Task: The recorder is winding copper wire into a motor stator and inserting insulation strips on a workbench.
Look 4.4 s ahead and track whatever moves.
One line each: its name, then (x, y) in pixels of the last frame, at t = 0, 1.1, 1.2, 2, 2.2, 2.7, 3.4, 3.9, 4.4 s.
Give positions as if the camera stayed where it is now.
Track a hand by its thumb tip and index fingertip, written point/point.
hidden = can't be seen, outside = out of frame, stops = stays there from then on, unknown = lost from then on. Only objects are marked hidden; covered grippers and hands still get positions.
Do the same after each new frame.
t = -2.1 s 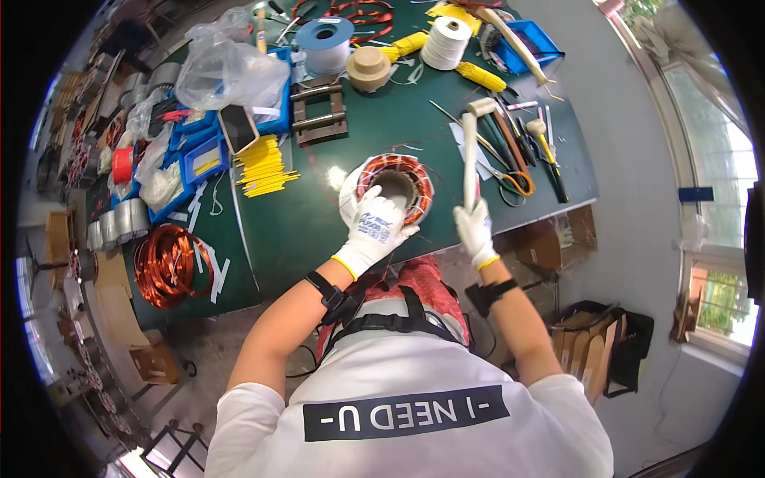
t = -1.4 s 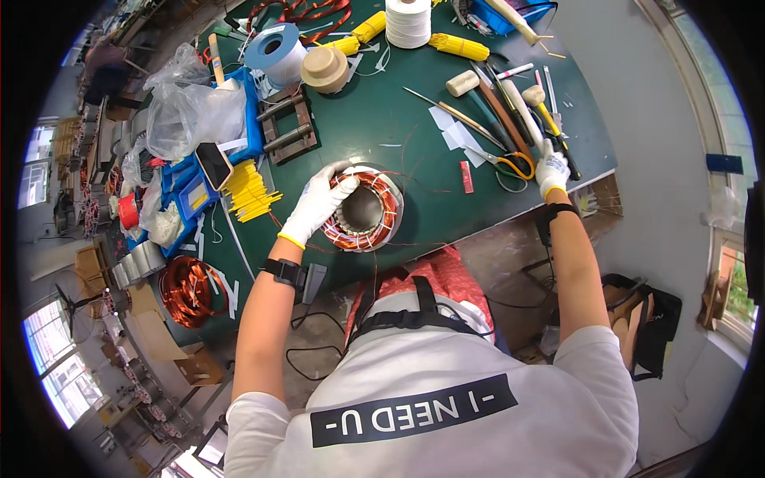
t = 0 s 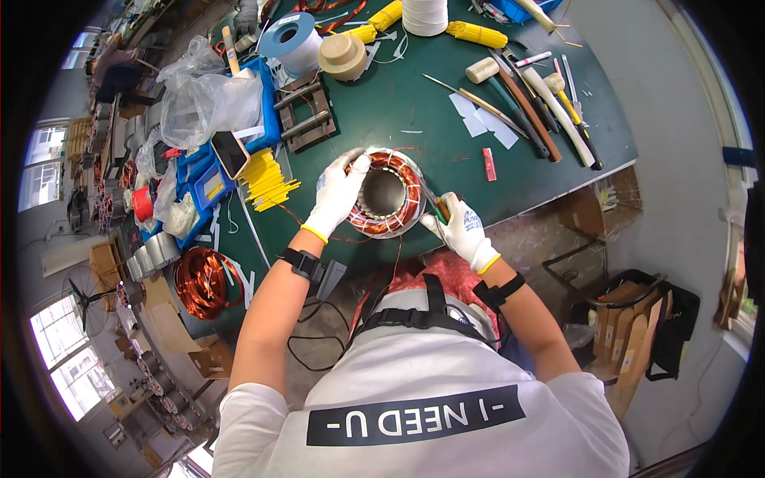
left hand: (368, 160)/(361, 153) (383, 156)/(380, 154) (383, 156)/(380, 154) (388, 160)/(385, 140) (377, 153)/(379, 146) (374, 153)/(373, 146) (355, 147)/(358, 146) (342, 154)/(346, 153) (359, 154)/(358, 152)
right hand: (421, 220)/(440, 205) (431, 214)/(446, 197) (430, 215)/(446, 198) (433, 223)/(450, 203) (426, 215)/(438, 200) (420, 211)/(439, 208) (418, 206)/(433, 190) (428, 201)/(442, 194) (431, 231)/(446, 208)

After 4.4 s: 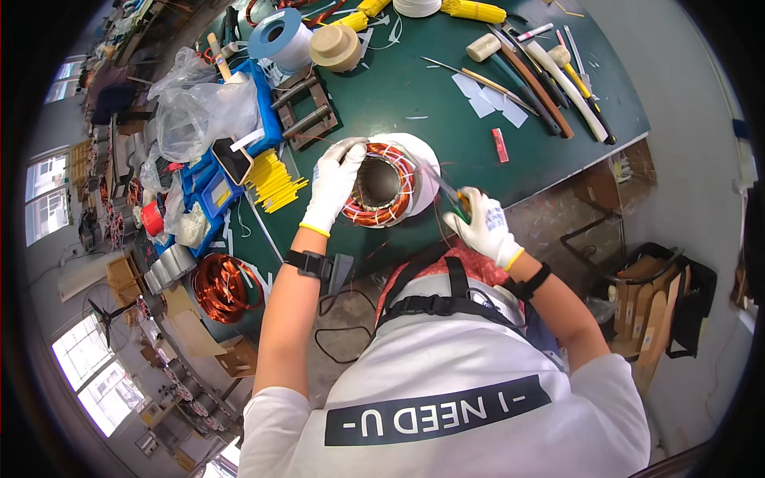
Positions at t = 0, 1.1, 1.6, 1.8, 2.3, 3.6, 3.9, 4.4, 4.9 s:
scissors with orange and green handles: (449, 191) (437, 200) (432, 203) (436, 204) (475, 160) (465, 103) stops
wooden-handled flat blade tool: (495, 88) (495, 88) (495, 88) (495, 88) (495, 88) (495, 88) (495, 88) (488, 82) (432, 128)
left hand: (364, 147)/(362, 144) (352, 155)/(349, 154) (332, 177)/(338, 177) (333, 175)/(339, 175) (290, 176)/(304, 164) (359, 152)/(355, 156) (357, 152)/(352, 155) (358, 153)/(361, 152) (362, 153)/(366, 151)
right hand: (446, 219)/(459, 194) (428, 220)/(440, 201) (421, 222)/(438, 204) (428, 219)/(445, 204) (474, 177)/(490, 166) (373, 146)/(376, 146) (382, 132)/(383, 131) (497, 87)/(495, 79) (449, 117)/(439, 116)

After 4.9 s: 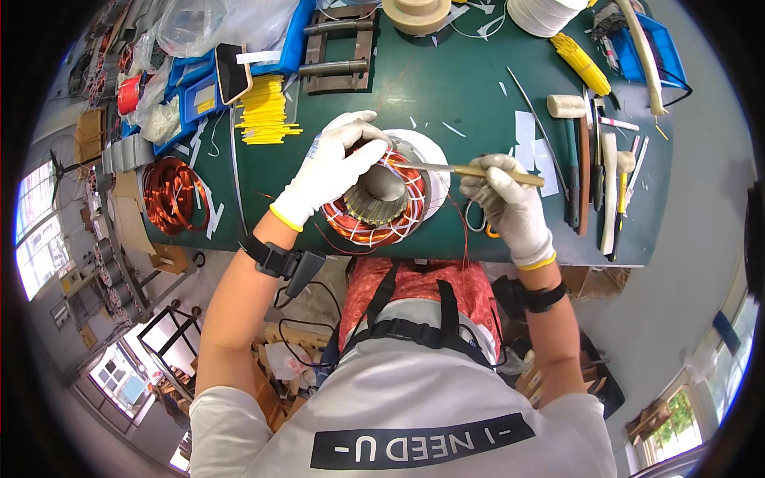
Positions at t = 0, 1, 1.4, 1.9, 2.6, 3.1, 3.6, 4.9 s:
wooden-handled flat blade tool: (472, 171) (449, 158) (439, 143) (443, 172) (444, 181) (428, 180) (473, 197) (544, 150)
left hand: (380, 149)/(384, 144) (379, 148)/(381, 146) (378, 146)/(380, 144) (371, 139)/(374, 144) (370, 140)/(372, 141) (377, 169)/(371, 141) (376, 170)/(371, 144) (323, 158)/(298, 124)
right hand: (497, 170)/(486, 159) (472, 164)/(467, 152) (459, 144)/(453, 131) (453, 179)/(451, 165) (467, 203)/(453, 182) (453, 210)/(435, 183) (487, 210)/(469, 185) (529, 156)/(532, 132)

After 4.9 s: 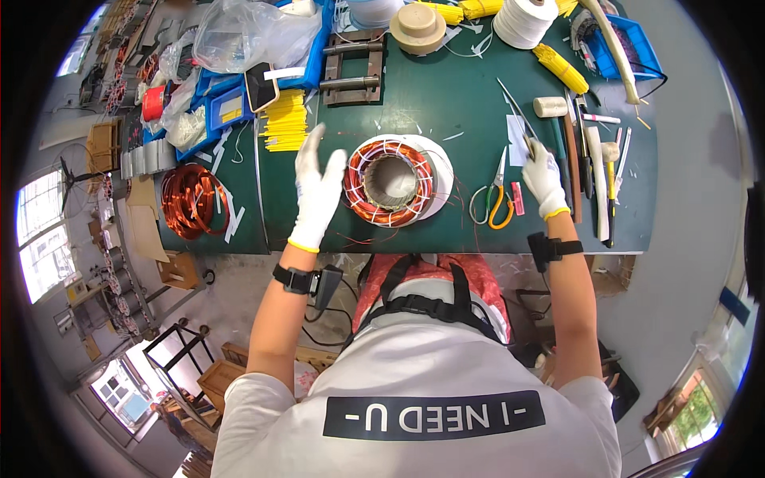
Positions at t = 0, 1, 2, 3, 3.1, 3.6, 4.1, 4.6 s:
copper-wound motor stator: (390, 183) (390, 183) (397, 174) (375, 190) (392, 183) (392, 180) (388, 203) (385, 211)
left hand: (343, 157)/(320, 129) (292, 207)/(292, 198) (362, 131)/(375, 122) (154, 346)/(185, 335) (240, 417)/(242, 389) (333, 326)/(335, 316) (403, 252)/(410, 245) (400, 310)/(409, 309)
right hand: (518, 153)/(519, 132) (503, 201)/(519, 182) (383, 124)/(399, 123) (406, 215)/(403, 190) (392, 225)/(382, 186) (383, 217)/(368, 216) (410, 290)/(398, 293) (395, 211)/(387, 196)

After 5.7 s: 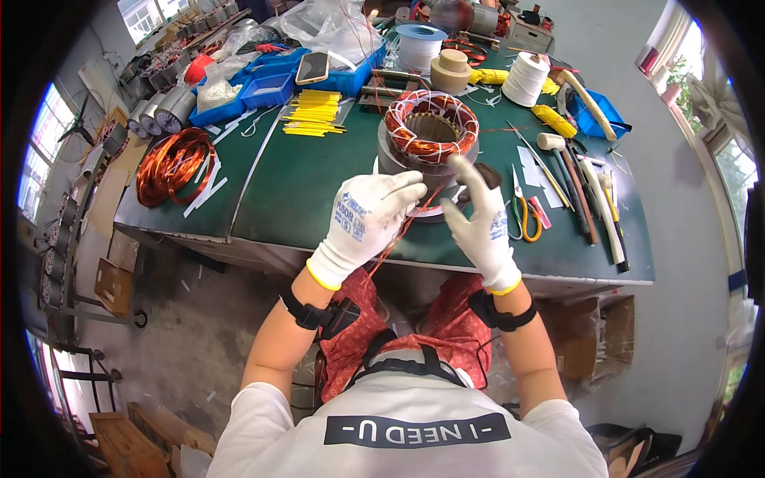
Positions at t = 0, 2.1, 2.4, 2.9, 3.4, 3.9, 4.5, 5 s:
left hand: (413, 202)/(423, 190) (436, 192)/(444, 142) (407, 193)/(409, 154) (412, 307)/(409, 302) (411, 172)/(404, 129) (414, 271)/(429, 256) (428, 289)/(434, 270) (356, 149)/(375, 154)
right hand: (452, 197)/(461, 162) (468, 204)/(465, 188) (589, 272)/(602, 251) (443, 200)/(424, 192) (507, 239)/(493, 240) (488, 284)/(469, 281) (452, 182)/(457, 180) (465, 168)/(469, 163)

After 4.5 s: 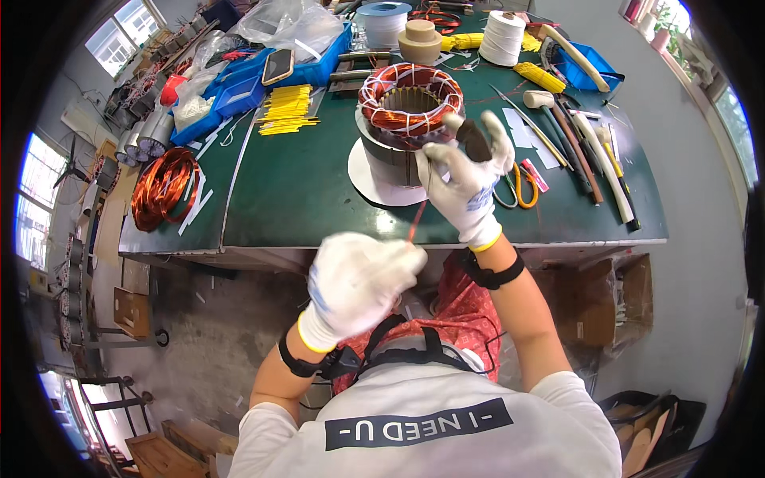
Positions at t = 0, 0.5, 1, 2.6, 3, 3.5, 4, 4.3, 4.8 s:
scissors with orange and green handles: (518, 184) (518, 184) (518, 184) (518, 184) (518, 184) (511, 174) (461, 240) (420, 229) (466, 222)
left hand: (406, 276)/(408, 254) (320, 140)/(342, 140) (387, 140)/(394, 122) (371, 177)/(370, 172) (367, 218)/(369, 218) (378, 219)/(380, 223) (384, 223)/(390, 226) (386, 225)/(387, 232) (367, 239)/(371, 242)
right hand: (425, 156)/(428, 153) (437, 139)/(440, 132) (428, 136)/(431, 134) (504, 149)/(507, 127) (524, 183)/(532, 174) (519, 186)/(532, 171) (466, 269)/(481, 251) (439, 260)/(447, 229) (481, 252)/(495, 226)

